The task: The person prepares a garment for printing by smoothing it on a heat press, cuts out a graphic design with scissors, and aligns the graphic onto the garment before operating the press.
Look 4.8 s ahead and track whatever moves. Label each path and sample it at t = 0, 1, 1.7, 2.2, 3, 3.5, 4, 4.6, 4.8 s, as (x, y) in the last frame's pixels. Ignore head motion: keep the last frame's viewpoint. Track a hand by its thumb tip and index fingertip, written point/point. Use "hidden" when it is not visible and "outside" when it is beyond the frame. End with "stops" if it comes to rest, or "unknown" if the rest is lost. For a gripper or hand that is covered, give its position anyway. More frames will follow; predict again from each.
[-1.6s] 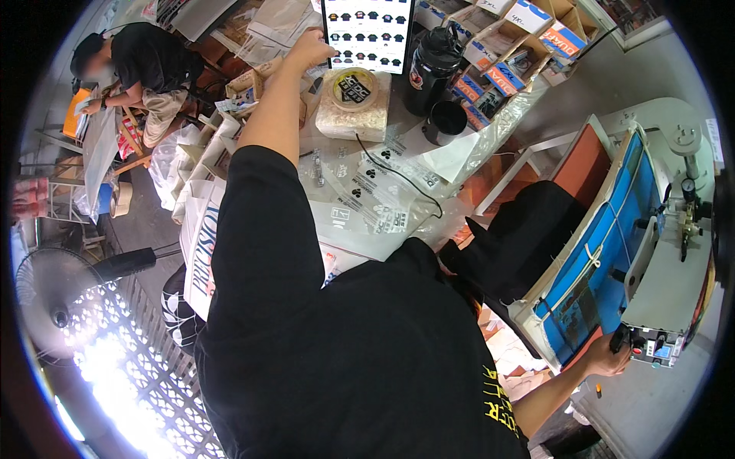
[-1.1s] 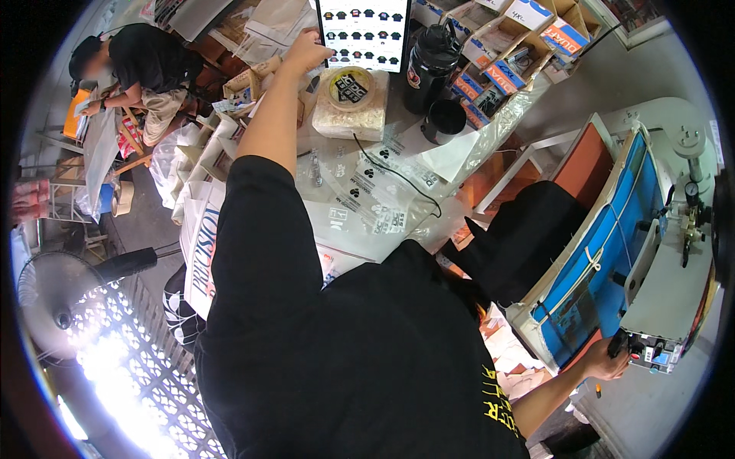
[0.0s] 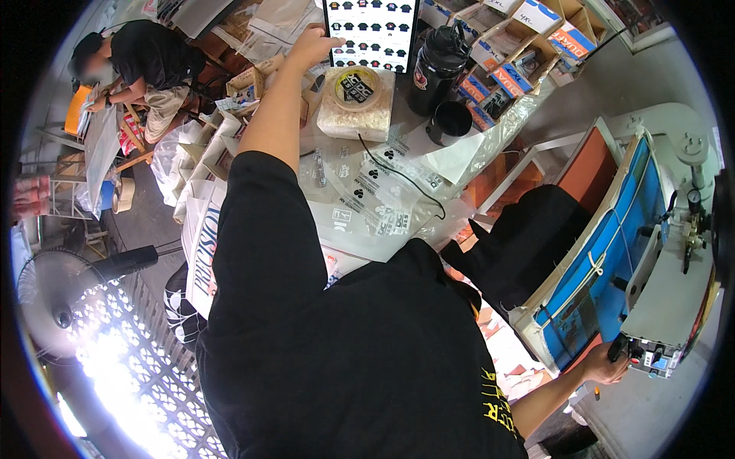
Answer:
black t-shirt: (524, 244) (524, 244) (524, 244) (524, 244) (524, 244) (492, 205) (478, 194) stops
blue and white heat press head: (634, 257) (635, 256) (635, 258) (631, 258) (632, 285) (627, 283) (635, 279) (641, 295) (639, 286)
long orange rubber pad: (583, 351) (584, 350) (584, 350) (580, 361) (584, 374) (590, 357) (591, 363) stops
left hand: (345, 42)/(334, 44) (334, 22)/(329, 29) (339, 35)/(332, 41) (343, 41)/(331, 38) (527, 180)/(532, 172) (509, 138)/(508, 135) (597, 314)/(604, 310) (302, 56)/(296, 56) (302, 47)/(297, 50)
right hand: (624, 339)/(620, 348) (625, 336)/(622, 346) (624, 337)/(622, 346) (612, 336)/(621, 338) (618, 354)/(619, 361) (621, 333)/(615, 337) (624, 353)/(618, 351) (617, 354)/(621, 369) (598, 331)/(598, 334)

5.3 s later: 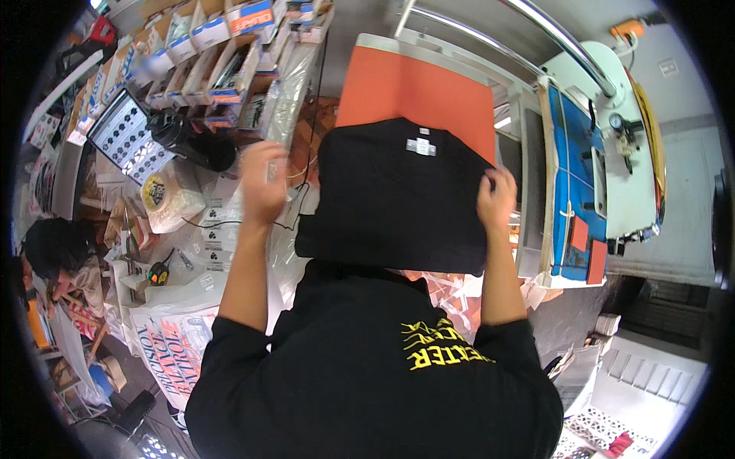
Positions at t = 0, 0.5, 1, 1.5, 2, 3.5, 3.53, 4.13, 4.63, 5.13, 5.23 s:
black t-shirt: (396, 197) (409, 211) (432, 229) (407, 163) (410, 152) (405, 179) (405, 179) (412, 161) (405, 152) stops
left hand: (281, 160)/(280, 153) (362, 149)/(350, 142) (295, 181)/(299, 172) (328, 63)/(318, 64) (344, 35)/(336, 35) (293, 221)/(297, 220) (294, 218)/(299, 218) (302, 183)/(304, 183) (336, 66)/(346, 75) (334, 64)/(335, 70) (338, 67)/(340, 74)
right hand: (485, 178)/(489, 173) (505, 175)/(510, 179) (546, 233)/(548, 231) (511, 109)/(512, 112) (506, 84)/(506, 87) (488, 243)/(481, 242) (488, 245)/(482, 244) (483, 214)/(481, 218) (481, 109)/(469, 112) (490, 114)/(483, 118) (489, 113)/(483, 117)

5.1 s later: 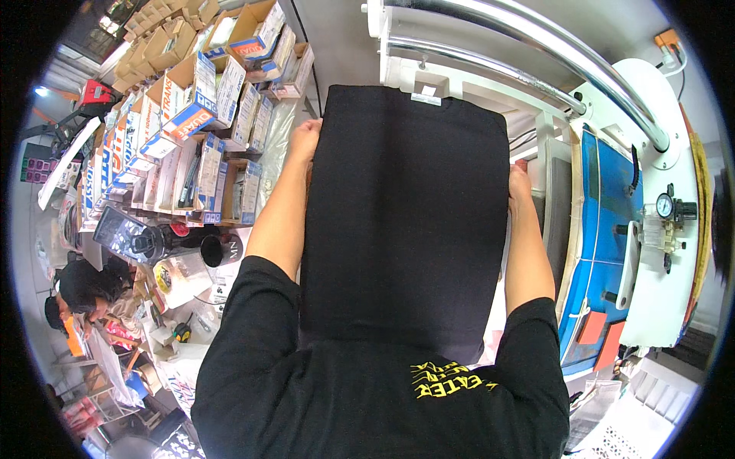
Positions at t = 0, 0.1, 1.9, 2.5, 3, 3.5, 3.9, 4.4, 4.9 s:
black t-shirt: (402, 218) (404, 216) (341, 290) stops
black-handled scissors: hidden hidden hidden hidden hidden (237, 356) (230, 366) (230, 362) (213, 366)
Precision Balance Control transfer sheet: (205, 410) (205, 410) (205, 410) (208, 418) (227, 392) (219, 395) (225, 392) (208, 405) (208, 409)
left hand: (318, 119)/(321, 124) (323, 122)/(327, 128) (265, 324)/(258, 320) (237, 373)/(221, 364) (200, 396)/(183, 396) (182, 406)/(180, 406) (183, 409)/(182, 408) (231, 392)/(202, 383) (225, 393)/(218, 388)
right hand: (507, 161)/(500, 163) (506, 161)/(499, 164) (701, 258)/(705, 265) (618, 208)/(627, 202) (654, 163)/(658, 150) (241, 364)/(224, 349) (236, 371)/(221, 358) (234, 377)/(231, 362) (215, 379)/(210, 362)

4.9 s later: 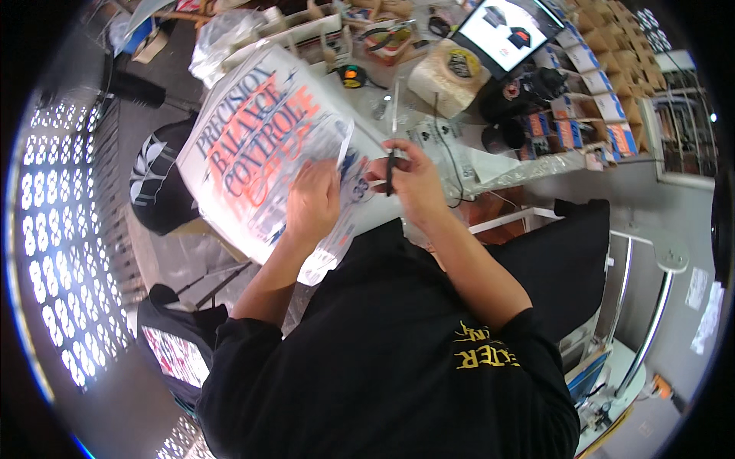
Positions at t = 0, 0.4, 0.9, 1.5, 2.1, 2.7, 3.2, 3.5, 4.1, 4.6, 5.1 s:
black-handled scissors: (392, 155) (401, 157) (409, 150) (638, 365) (641, 367) (573, 165) (573, 121) (482, 153) (438, 147) (412, 144) (409, 136)
Precision Balance Control transfer sheet: (276, 155) (235, 146) (157, 148) (281, 156) (279, 158) (237, 143) (197, 151) (225, 171) (292, 159) (283, 155) (278, 155)
Apex Heritage car transfer sheet: hidden (308, 192) (296, 181) (575, 291) (584, 348) (574, 280) (435, 97) (364, 120) (389, 201) stops
Apex Heritage car transfer sheet: hidden (234, 164) (162, 165) (283, 188) (281, 193) (243, 151) (202, 158) (230, 183) (301, 193) stops
left hand: (335, 178)/(331, 163) (204, 141)/(211, 139) (107, 96)/(108, 74) (361, 197)/(357, 174) (330, 173)/(326, 168) (188, 148)/(189, 134) (161, 163)/(157, 153) (257, 164)/(262, 149) (379, 187)/(382, 176) (362, 193)/(341, 156) (336, 167)/(328, 157)
right hand: (375, 163)/(383, 145) (385, 171)/(405, 157) (385, 156)/(394, 116) (633, 356)/(642, 348) (638, 357)/(647, 346) (560, 164)/(571, 126) (563, 111)/(572, 107) (462, 162)/(478, 151) (419, 147)/(427, 134) (382, 157)/(395, 138) (375, 160)/(385, 137)

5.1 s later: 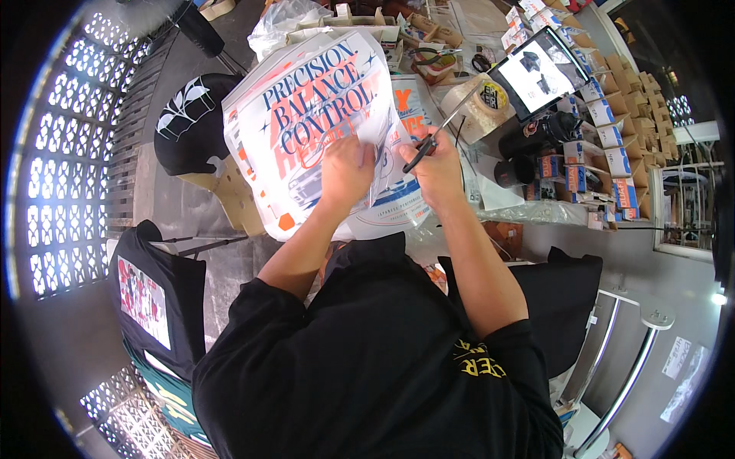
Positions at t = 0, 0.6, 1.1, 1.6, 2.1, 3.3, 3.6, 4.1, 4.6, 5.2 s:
black-handled scissors: (434, 138) (627, 232) (619, 417) (491, 388) (438, 381) (465, 380) (475, 380) (496, 381) (450, 394) (452, 370)
Precision Balance Control transfer sheet: (316, 120) (301, 97) (500, 268) stops
Apex Heritage car transfer sheet: (322, 155) (497, 176) (607, 372) (527, 349) (540, 332) (530, 349) (533, 355) (526, 359) (523, 319) (530, 334)
left hand: (362, 149)/(358, 138) (334, 110)/(342, 101) (480, 241)/(490, 227) (510, 331)/(527, 334) (513, 341)/(530, 344) (483, 380)/(487, 384) (485, 384)/(488, 390) (467, 384)/(473, 392) (514, 311)/(536, 307) (483, 360)/(489, 366)
right hand: (400, 149)/(413, 133) (605, 223)/(620, 201) (619, 412)/(641, 397) (486, 387)/(508, 391) (435, 380)/(433, 377) (470, 377)/(462, 372) (476, 380)/(474, 374) (505, 379)/(501, 375) (441, 399)/(445, 393) (452, 369)/(445, 364)

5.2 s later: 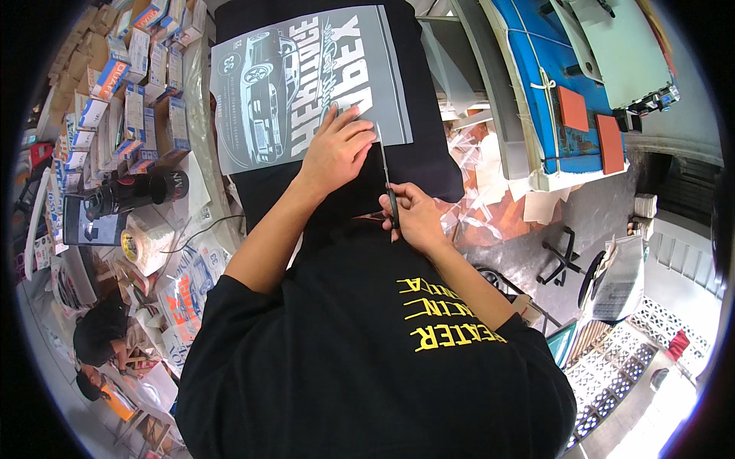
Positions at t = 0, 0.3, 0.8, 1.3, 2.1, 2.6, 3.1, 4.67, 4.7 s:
black-handled scissors: (388, 186) (386, 167) (385, 154) (384, 133) (394, 119) (444, 142) (468, 171) (379, 207) (379, 207)
Apex Heritage car transfer sheet: (310, 90) (314, 95) (305, 109) (301, 124) (303, 135) (282, 82) (299, 83) (299, 116) (300, 116)
left hand: (365, 145)/(372, 135) (367, 153)/(373, 147) (364, 161)/(370, 153) (361, 183)/(366, 176) (360, 230)/(361, 186) (342, 134)/(324, 99) (395, 221)/(397, 215) (356, 178)/(359, 173) (356, 178)/(360, 173)
right hand: (380, 198)/(385, 192) (378, 173)/(380, 177) (378, 156)/(378, 155) (375, 133)/(378, 135) (381, 119)/(388, 127) (435, 156)/(447, 137) (456, 172)/(468, 162) (363, 216)/(373, 208) (364, 216)/(373, 208)

